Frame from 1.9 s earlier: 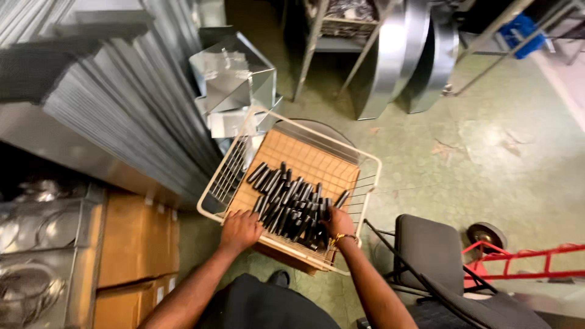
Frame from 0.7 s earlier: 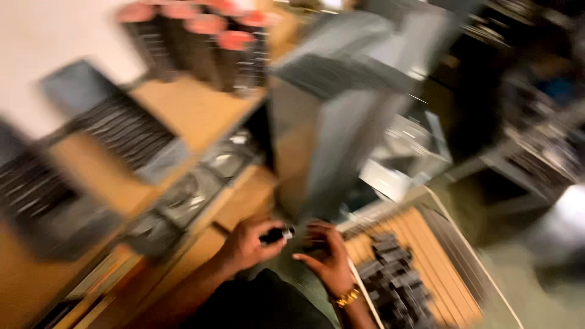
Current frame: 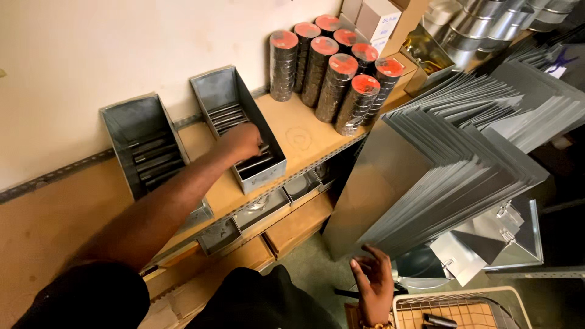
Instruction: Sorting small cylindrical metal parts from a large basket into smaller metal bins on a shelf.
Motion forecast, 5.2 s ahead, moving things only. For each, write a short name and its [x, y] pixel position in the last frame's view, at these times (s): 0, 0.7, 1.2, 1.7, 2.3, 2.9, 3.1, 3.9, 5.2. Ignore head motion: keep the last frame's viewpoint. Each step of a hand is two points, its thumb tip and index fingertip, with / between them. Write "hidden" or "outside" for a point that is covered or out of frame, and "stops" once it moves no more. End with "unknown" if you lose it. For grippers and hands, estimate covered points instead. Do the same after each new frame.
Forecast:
short black metal pipe: hidden hidden hidden outside outside outside outside [247, 243] hidden
left hand: [257, 154]/[248, 149] [356, 264]/[365, 264] outside outside outside outside outside [249, 255]/[250, 236] [303, 256]/[290, 254]
right hand: [353, 263]/[364, 250] outside outside outside outside outside outside [342, 311]/[345, 277] [350, 297]/[356, 277]

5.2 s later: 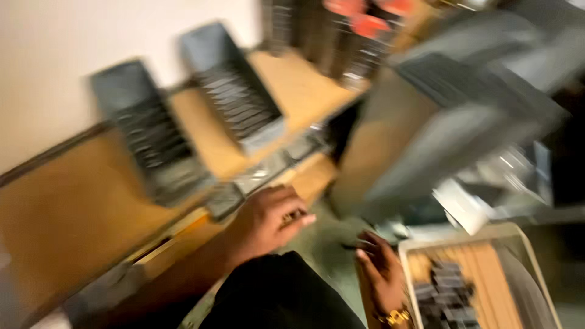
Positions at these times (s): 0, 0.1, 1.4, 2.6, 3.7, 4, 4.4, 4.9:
short black metal pipe: hidden hidden hidden [414, 319] [217, 158] hidden hidden hidden
left hand: [312, 217]/[299, 216] [342, 245]/[330, 240] [437, 263]/[431, 252] outside [185, 168]/[189, 160] [186, 164]/[192, 167] [199, 161]/[199, 160] [386, 309]/[382, 299]
right hand: [361, 253]/[365, 234] [367, 266]/[373, 246] outside outside [328, 214]/[325, 205] [343, 220]/[339, 209] [364, 248]/[360, 233] outside

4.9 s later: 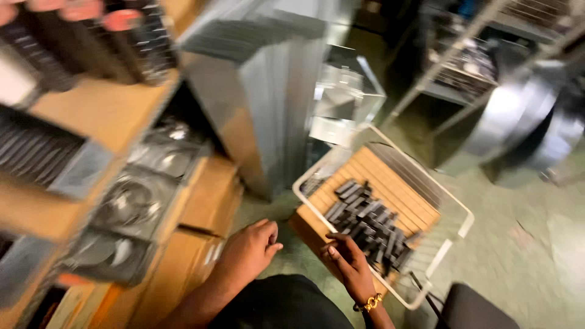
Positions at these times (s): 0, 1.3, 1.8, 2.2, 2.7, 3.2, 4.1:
short black metal pipe: [345, 187] [345, 187] [342, 187] [369, 211] [411, 249] [335, 252] outside
left hand: [279, 247]/[268, 242] [348, 189]/[337, 185] [346, 186]/[340, 192] [375, 205]/[367, 211] [408, 259]/[406, 250] [338, 264]/[337, 247] outside
right hand: [330, 248]/[325, 237] [428, 268]/[413, 258] [423, 256]/[409, 248] [408, 240]/[410, 234] [413, 257]/[418, 245] [347, 269]/[355, 241] [222, 236]/[223, 218]

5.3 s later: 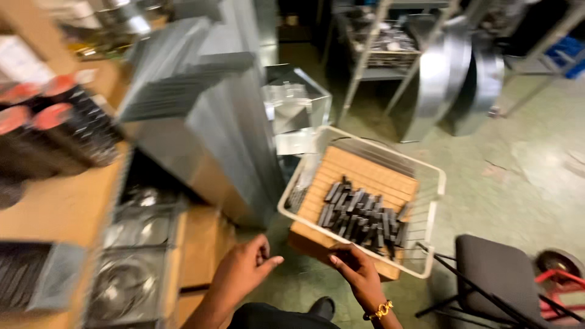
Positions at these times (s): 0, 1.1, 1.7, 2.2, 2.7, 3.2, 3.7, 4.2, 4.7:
short black metal pipe: hidden hidden hidden [372, 230] [326, 243] [144, 288] outside hidden hidden
left hand: [280, 260]/[262, 259] [317, 220]/[310, 214] [314, 220]/[307, 215] [351, 238]/[351, 216] [325, 253]/[325, 241] [151, 296]/[135, 287] outside [41, 260]/[33, 267] [62, 255]/[63, 252]
right hand: [331, 259]/[329, 253] [364, 221]/[368, 214] [367, 222]/[375, 215] [378, 233]/[381, 226] [346, 265]/[348, 239] [261, 257]/[257, 233] [208, 265]/[206, 246] [275, 256]/[276, 242] [297, 256]/[297, 239]

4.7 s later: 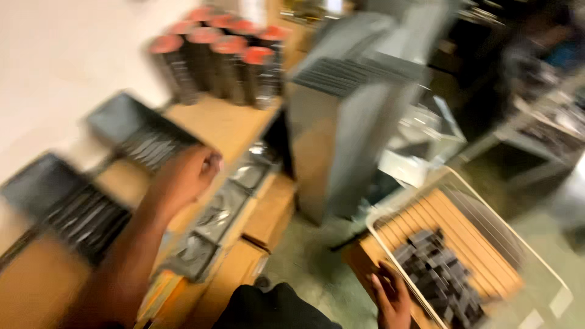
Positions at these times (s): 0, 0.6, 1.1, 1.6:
left hand: [220, 167]/[220, 165] [405, 296]/[400, 295] [411, 254]/[432, 234] [407, 238]/[443, 226]
right hand: [374, 279]/[380, 264] outside/[452, 322] [477, 324]/[478, 317] [493, 319]/[495, 315]

